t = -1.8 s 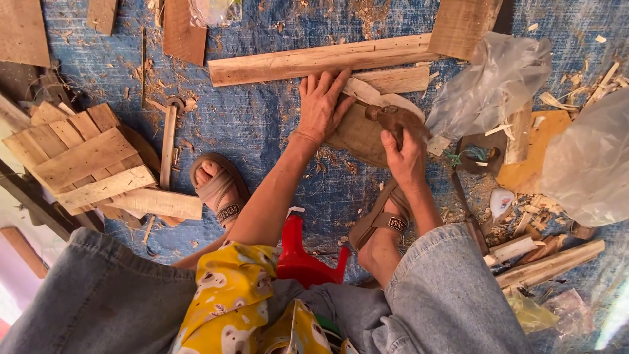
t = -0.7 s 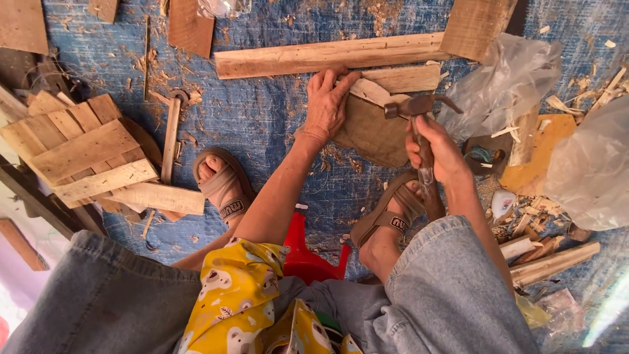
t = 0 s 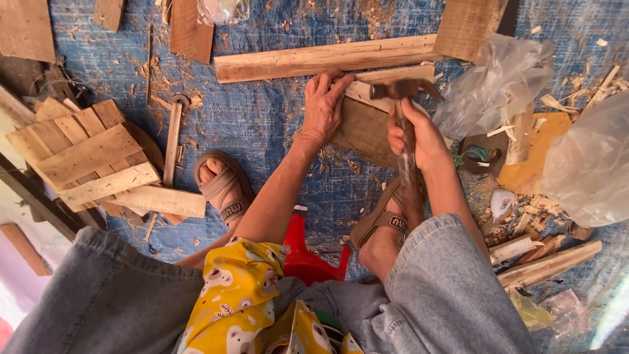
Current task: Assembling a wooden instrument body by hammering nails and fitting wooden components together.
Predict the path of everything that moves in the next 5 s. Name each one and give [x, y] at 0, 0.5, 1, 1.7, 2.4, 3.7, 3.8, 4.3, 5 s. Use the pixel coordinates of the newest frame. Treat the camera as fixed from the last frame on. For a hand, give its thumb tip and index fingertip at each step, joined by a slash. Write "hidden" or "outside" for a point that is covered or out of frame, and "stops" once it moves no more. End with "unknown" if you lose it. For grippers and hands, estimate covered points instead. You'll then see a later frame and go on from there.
claw hammer: [406, 128] [421, 134] [396, 136] [421, 136] [429, 131] [446, 145] [451, 159] [439, 184] [452, 191]
guitar-shaped wooden instrument body: [374, 123] [384, 118] [392, 114] [392, 110] [395, 107] [394, 109] [395, 109] [394, 110] [384, 116]
left hand: [343, 89]/[354, 78] [348, 98]/[355, 83] [347, 99]/[351, 81] [346, 99]/[349, 79] [347, 95]/[353, 82] [346, 93]/[351, 80] [350, 92]/[346, 75] [344, 90]/[340, 83] [339, 78]/[347, 74]
right hand: [403, 98]/[390, 112] [428, 106]/[411, 117] [392, 110]/[383, 125] [409, 121]/[406, 133] [394, 129]/[379, 121] [432, 136]/[435, 122] [439, 153]/[449, 138] [421, 178]/[438, 177] [444, 184]/[442, 192]

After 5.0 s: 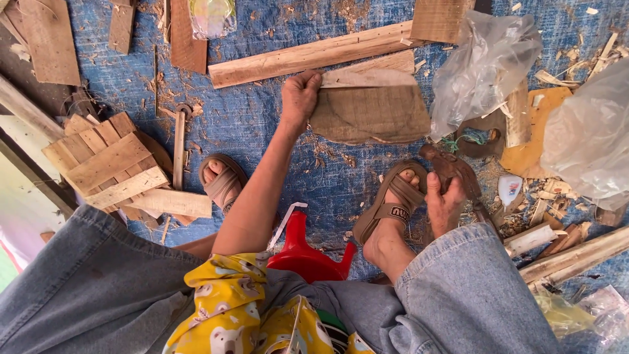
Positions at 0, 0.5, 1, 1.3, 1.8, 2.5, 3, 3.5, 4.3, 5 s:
claw hammer: [448, 179] [419, 141] [391, 122] [394, 122] [437, 131] [423, 141] [364, 109] [359, 96] [410, 133] [425, 123]
guitar-shaped wooden instrument body: [370, 108] [355, 129] [352, 133] [352, 132] [339, 112] [364, 61] [370, 54] [369, 56] [377, 58] [371, 101]
left hand: [322, 76]/[329, 72] [319, 95]/[315, 92] [317, 97]/[316, 94] [318, 96]/[316, 93] [294, 80]/[295, 83] [313, 94]/[306, 76] [320, 93]/[316, 94] [321, 94]/[317, 97] [330, 101]/[319, 88] [317, 93]/[324, 87]
right hand: [438, 171]/[440, 181] [376, 122]/[378, 112] [344, 104]/[347, 97] [347, 104]/[355, 97] [417, 127]/[417, 123] [404, 133]/[409, 145] [335, 98]/[337, 87] [336, 84]/[335, 79] [400, 114]/[397, 117] [396, 114]/[402, 112]

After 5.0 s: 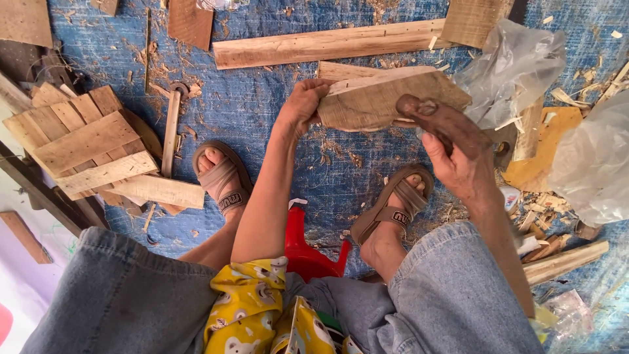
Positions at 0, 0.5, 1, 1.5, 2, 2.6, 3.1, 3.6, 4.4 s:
claw hammer: [454, 140] [439, 94] [430, 78] [437, 87] [457, 131] [420, 104] stops
guitar-shaped wooden instrument body: [385, 100] [370, 112] [371, 108] [371, 111] [409, 58] stops
left hand: [328, 86]/[336, 80] [321, 71]/[319, 78] [319, 69]/[321, 71] [321, 69]/[315, 79] [346, 77]/[339, 55] [351, 86]/[348, 67] [349, 90]/[347, 70] [347, 89]/[333, 61] [350, 92]/[338, 63]
right hand: [425, 126]/[429, 123] [390, 81]/[392, 76] [392, 95]/[375, 70] [413, 74]/[384, 72] [436, 125]/[434, 113] [402, 98]/[405, 78] [397, 93]/[399, 86] [399, 109]/[404, 93] [395, 96]/[399, 80]

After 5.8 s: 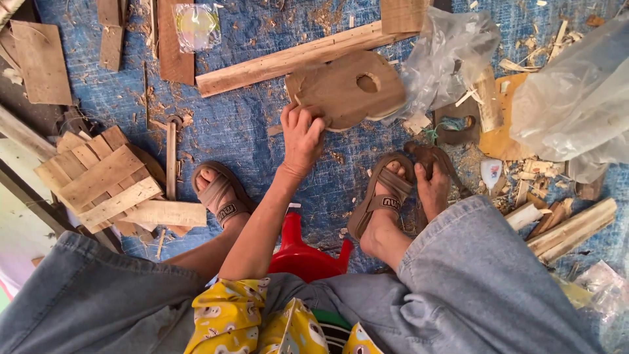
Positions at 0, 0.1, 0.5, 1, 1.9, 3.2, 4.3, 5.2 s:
claw hammer: [430, 175] [431, 175] [434, 175] [429, 190] stops
guitar-shaped wooden instrument body: [346, 91] [341, 95] [341, 95] [336, 94] [348, 108] [378, 200] [389, 226] [365, 195]
left hand: [329, 118]/[326, 122] [313, 120]/[311, 124] [287, 131]/[285, 126] [308, 114]/[296, 110] [309, 117]/[299, 90] [258, 159]/[325, 129] outside/[370, 271] [248, 130]/[324, 113]
right hand: [421, 161]/[430, 161] [422, 163]/[436, 158] [430, 182]/[445, 173] [514, 204]/[522, 191] [536, 184]/[524, 168] [448, 205]/[458, 156] [465, 199]/[478, 152] [437, 190]/[439, 154]

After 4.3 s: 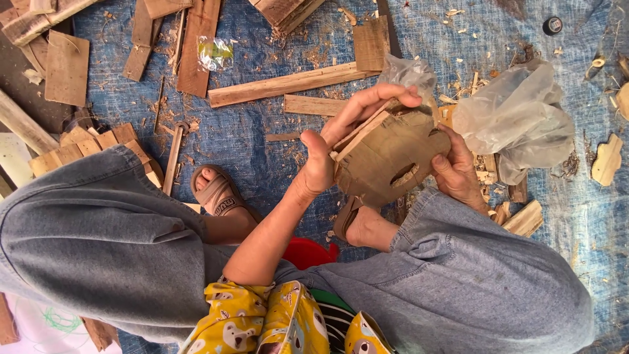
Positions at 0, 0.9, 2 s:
guitar-shaped wooden instrument body: [389, 150] [368, 138] [403, 128]
left hand: [306, 138]/[402, 91] [288, 77]/[341, 71] [345, 107]/[355, 98]
right hand: [436, 157]/[439, 125] [416, 147]/[414, 122] [449, 148]/[460, 123]

